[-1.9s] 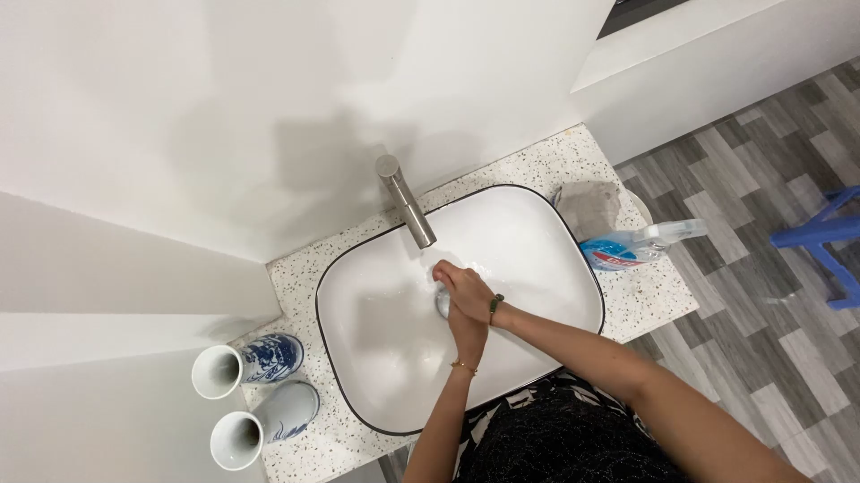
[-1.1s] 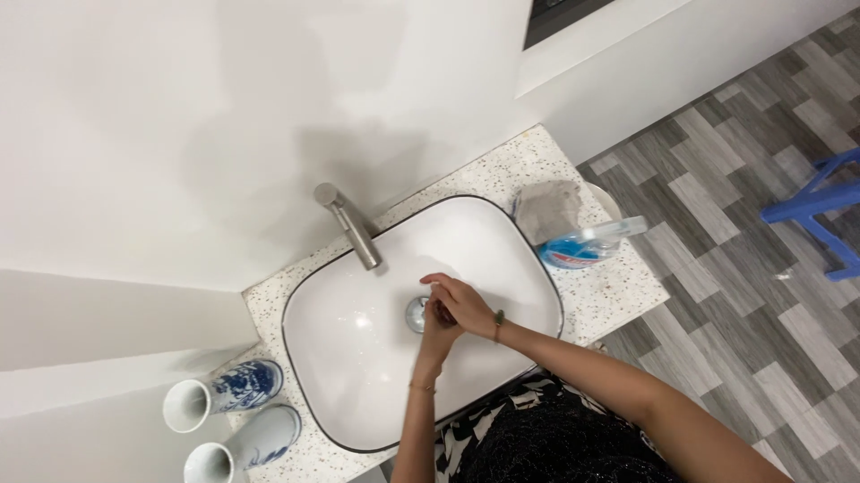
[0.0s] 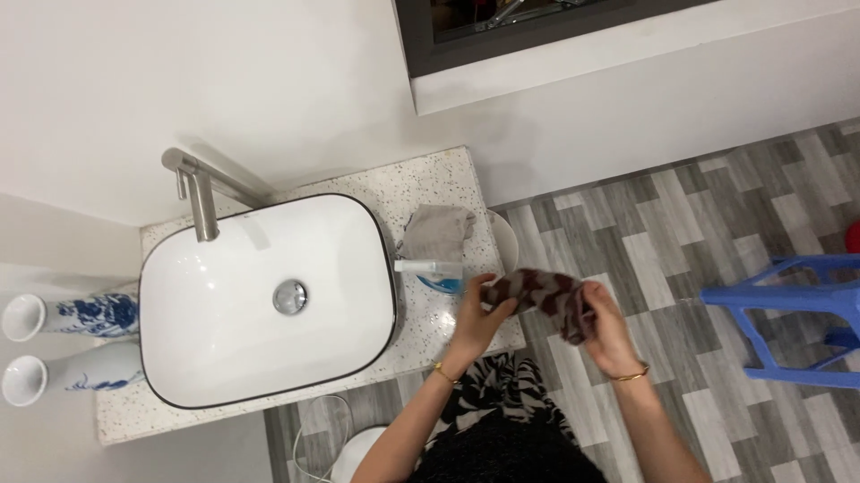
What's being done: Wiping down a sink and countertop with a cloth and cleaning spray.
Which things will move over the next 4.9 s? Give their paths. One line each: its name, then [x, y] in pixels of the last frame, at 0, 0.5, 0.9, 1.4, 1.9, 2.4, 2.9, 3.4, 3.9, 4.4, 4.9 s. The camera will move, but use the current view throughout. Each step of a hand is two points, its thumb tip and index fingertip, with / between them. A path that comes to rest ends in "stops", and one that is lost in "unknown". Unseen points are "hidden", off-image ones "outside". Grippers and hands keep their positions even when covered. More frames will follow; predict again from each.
maroon and grey zigzag cloth: [542, 295] [565, 238] [579, 181] [483, 130] [438, 166] [369, 161] [404, 170] [422, 150] [471, 148] [460, 156] [463, 167]
light grey cloth: [438, 232] [446, 241] [429, 247] [470, 238] [504, 322] [486, 328] [479, 332] [498, 310] [516, 281] [469, 247] [453, 250]
spray bottle of blue cleaner: [438, 274] [438, 274] [438, 274] [438, 274] [438, 274] [438, 274] [438, 274] [438, 274] [505, 223] [430, 201] [443, 224]
left hand: [516, 300]/[495, 278] [519, 239]/[506, 216] [484, 207]/[456, 194] [524, 211]/[515, 198] [539, 308]/[524, 287] [493, 253]/[453, 271] [488, 257]/[449, 271] [509, 264]/[478, 278] [546, 175]/[486, 203] [484, 145]/[440, 167] [448, 173]/[427, 195]
right hand: [587, 286]/[584, 291] [591, 226]/[590, 227] [593, 161]/[593, 170] [519, 120]/[514, 113] [473, 176]/[447, 170] [395, 173]/[372, 169] [432, 194]/[412, 192] [439, 160]/[419, 146] [504, 153]/[481, 140] [487, 178]/[464, 169] [491, 189]/[477, 189]

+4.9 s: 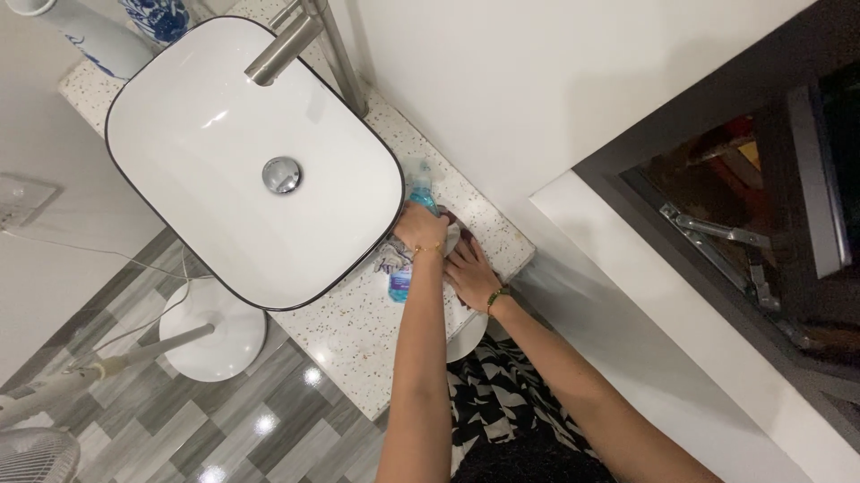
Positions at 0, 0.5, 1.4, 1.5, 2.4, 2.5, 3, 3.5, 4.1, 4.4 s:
maroon and grey zigzag cloth: [456, 233] [450, 218] [463, 252] [478, 243] [330, 316] [336, 338] [386, 391] [377, 288] [455, 195] [508, 232]
light grey cloth: [398, 255] [406, 402] [292, 479] outside outside outside [281, 474] [338, 441] [413, 370] [392, 382]
spray bottle of blue cleaner: [413, 235] [403, 357] [248, 460] [249, 470] outside outside [243, 451] [303, 406] [376, 335] [357, 346]
left hand: [446, 220]/[414, 210] [434, 370]/[399, 357] [279, 457]/[241, 444] [276, 467]/[238, 456] outside outside [270, 448]/[231, 433] [330, 415]/[291, 390] [406, 347]/[363, 318] [389, 361]/[339, 332]
right hand: [444, 273]/[441, 258] [452, 248]/[449, 224] [453, 290]/[463, 262] [461, 279]/[473, 254] [313, 344]/[301, 318] [334, 371]/[312, 347] [400, 369]/[388, 366] [377, 313]/[363, 287] [466, 226]/[463, 199] [510, 272]/[510, 243]

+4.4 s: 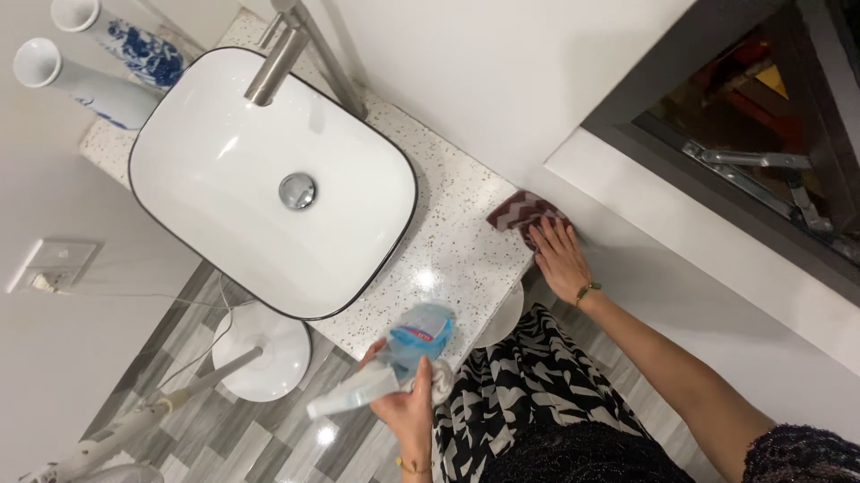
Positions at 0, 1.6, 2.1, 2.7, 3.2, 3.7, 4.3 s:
maroon and grey zigzag cloth: [527, 217] [414, 291] [459, 265] [494, 234] [429, 298] [405, 315] [337, 322]
light grey cloth: [439, 381] [382, 455] [375, 409] [472, 222] [486, 209] [451, 230] [464, 244]
spray bottle of blue cleaner: [400, 353] [349, 418] [338, 376] [441, 179] [513, 167] [492, 193] [492, 193]
left hand: [433, 362]/[382, 343] [348, 444]/[305, 430] [368, 392]/[315, 366] [472, 205]/[431, 185] [520, 197]/[486, 160] [468, 237]/[427, 210] [320, 329]/[310, 315]
right hand: [537, 256]/[531, 227] [389, 326]/[376, 301] [461, 295]/[453, 272] [468, 277]/[465, 249] [453, 351]/[444, 329] [426, 366]/[412, 340] [343, 354]/[334, 333]

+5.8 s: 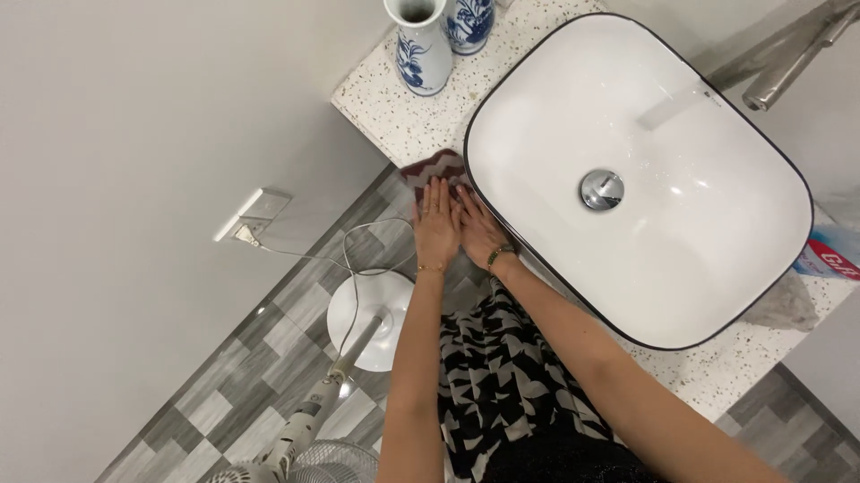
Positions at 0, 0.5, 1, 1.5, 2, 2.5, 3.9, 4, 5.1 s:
maroon and grey zigzag cloth: [438, 177] [545, 270] [452, 192] [405, 158] [359, 85] [362, 101] [727, 111] [726, 118] [732, 110]
steel faucet lever: [836, 30] hidden hidden hidden hidden hidden outside outside outside
left hand: [461, 207]/[447, 180] [549, 295]/[541, 262] [466, 218]/[455, 189] [404, 176]/[382, 156] [359, 98]/[335, 81] [345, 114]/[332, 102] [734, 77]/[750, 92] [748, 84]/[755, 99] [798, 38]/[789, 53]
right hand: [453, 227]/[441, 205] [544, 311]/[536, 293] [465, 240]/[451, 219] [404, 196]/[382, 166] [345, 118]/[329, 84] [338, 122]/[326, 108] outside outside [737, 96]/[700, 111]

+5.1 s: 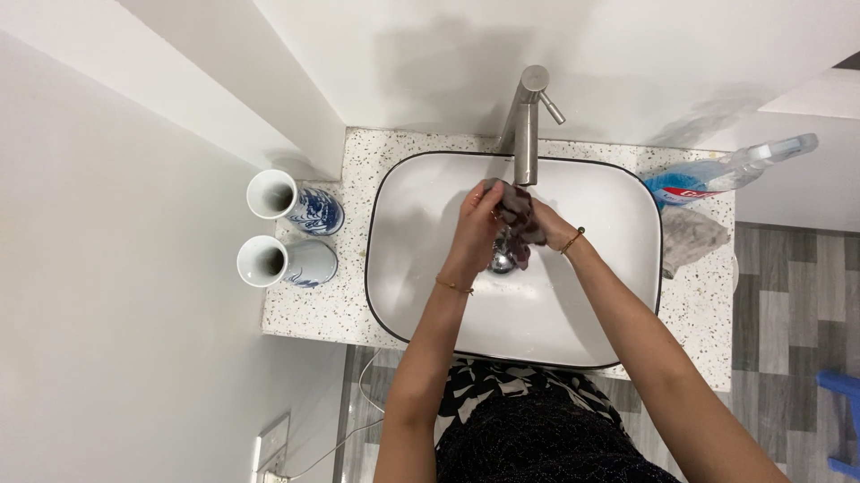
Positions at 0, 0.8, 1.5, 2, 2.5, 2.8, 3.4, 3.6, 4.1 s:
maroon and grey zigzag cloth: [515, 219] [503, 229] [474, 221] [500, 198] [491, 215] [495, 213] [505, 208] [500, 211] [520, 215]
left hand: [500, 185]/[505, 192] [478, 197]/[511, 214] [503, 186]/[522, 199] [477, 196]/[472, 198] [490, 179]/[519, 182] [496, 179]/[521, 183] [477, 190]/[491, 192] [480, 202]/[476, 196] [511, 195]/[515, 192]
right hand: [516, 194]/[508, 206] [475, 241]/[489, 244] [461, 219]/[475, 214] [499, 190]/[511, 186] [476, 197]/[485, 205] [484, 188]/[495, 190] [525, 173]/[524, 183] [543, 194]/[535, 201] [529, 194]/[520, 205]

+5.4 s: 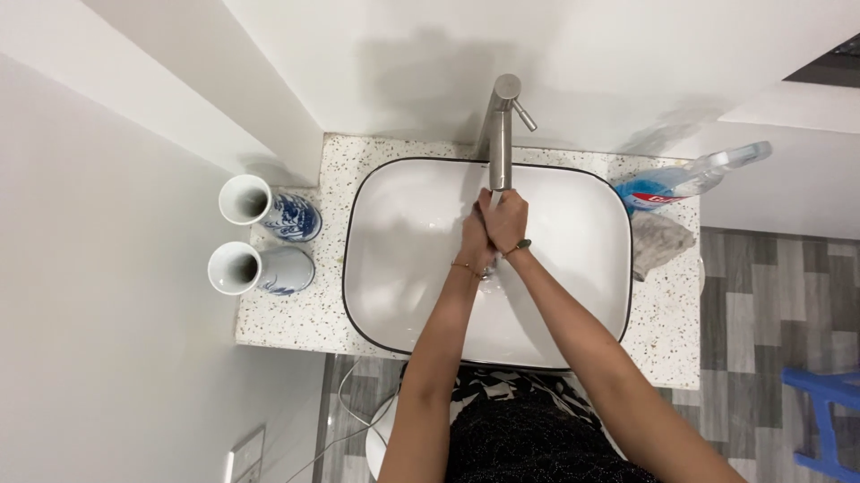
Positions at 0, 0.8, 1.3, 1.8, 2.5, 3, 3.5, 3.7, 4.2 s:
maroon and grey zigzag cloth: [489, 207] [494, 225] [497, 226] [492, 211] [509, 216] [499, 211] [491, 220] [488, 240] [491, 203]
left hand: [479, 199]/[496, 204] [462, 189]/[495, 192] [502, 213]/[505, 218] [508, 228]/[502, 234] [518, 190]/[500, 193] [487, 176]/[499, 197] [462, 205]/[457, 212] [472, 201]/[488, 209] [474, 201]/[494, 207]
right hand: [482, 193]/[492, 208] [485, 199]/[485, 192] [486, 186]/[474, 179] [484, 181]/[476, 188] [515, 211]/[519, 199] [483, 240]/[509, 192] [492, 223]/[503, 213] [468, 246]/[483, 241] [476, 199]/[487, 205]

